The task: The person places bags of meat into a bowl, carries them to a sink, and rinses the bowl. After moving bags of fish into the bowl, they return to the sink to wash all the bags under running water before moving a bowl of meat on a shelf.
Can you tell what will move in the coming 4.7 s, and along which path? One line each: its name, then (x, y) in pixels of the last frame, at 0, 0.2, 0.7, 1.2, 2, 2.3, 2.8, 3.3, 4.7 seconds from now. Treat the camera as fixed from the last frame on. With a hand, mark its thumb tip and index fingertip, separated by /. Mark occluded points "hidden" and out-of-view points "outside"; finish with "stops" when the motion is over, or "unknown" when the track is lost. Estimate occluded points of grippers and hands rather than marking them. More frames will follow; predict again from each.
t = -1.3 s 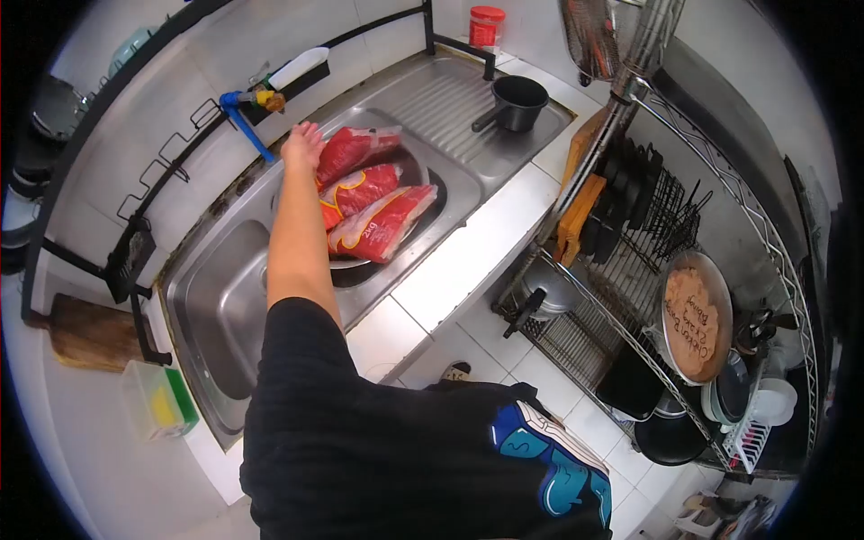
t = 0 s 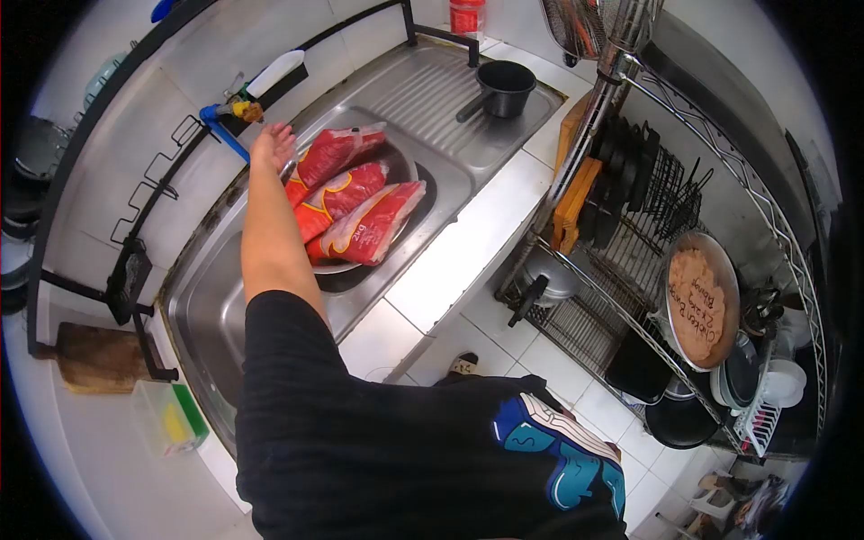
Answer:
left hand: (271, 125)/(283, 123) (273, 125)/(282, 123) (271, 128)/(278, 125) (339, 165)/(319, 136) unknown

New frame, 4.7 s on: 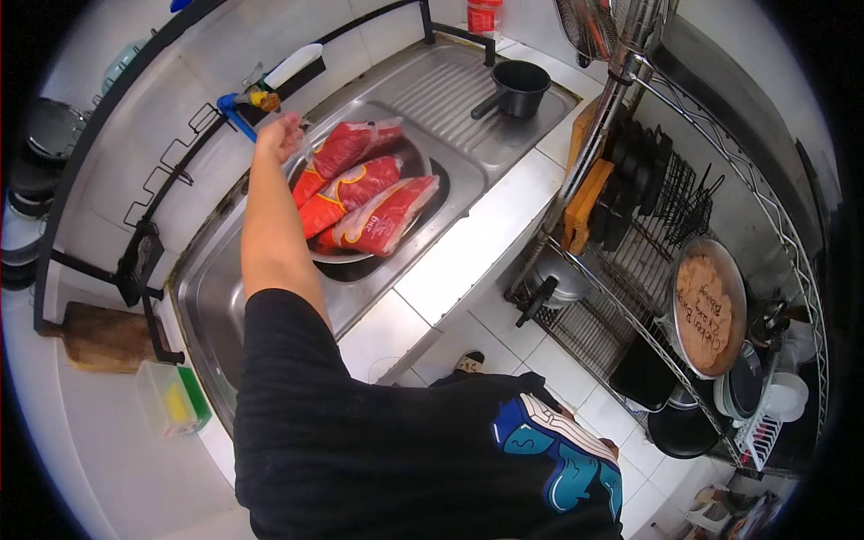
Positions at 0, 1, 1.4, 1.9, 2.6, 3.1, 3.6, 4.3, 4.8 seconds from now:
left hand: (292, 121)/(298, 121) (243, 104)/(229, 103) (390, 113)/(389, 106) (400, 106)/(398, 101) (705, 308)/(717, 295) (752, 467)/(753, 471) (725, 534)/outside unknown
right hand: (596, 442)/(594, 440) (597, 442)/(594, 442) (587, 449)/(588, 448) (582, 492)/(581, 493) (577, 523)/(585, 519) outside outside outside outside

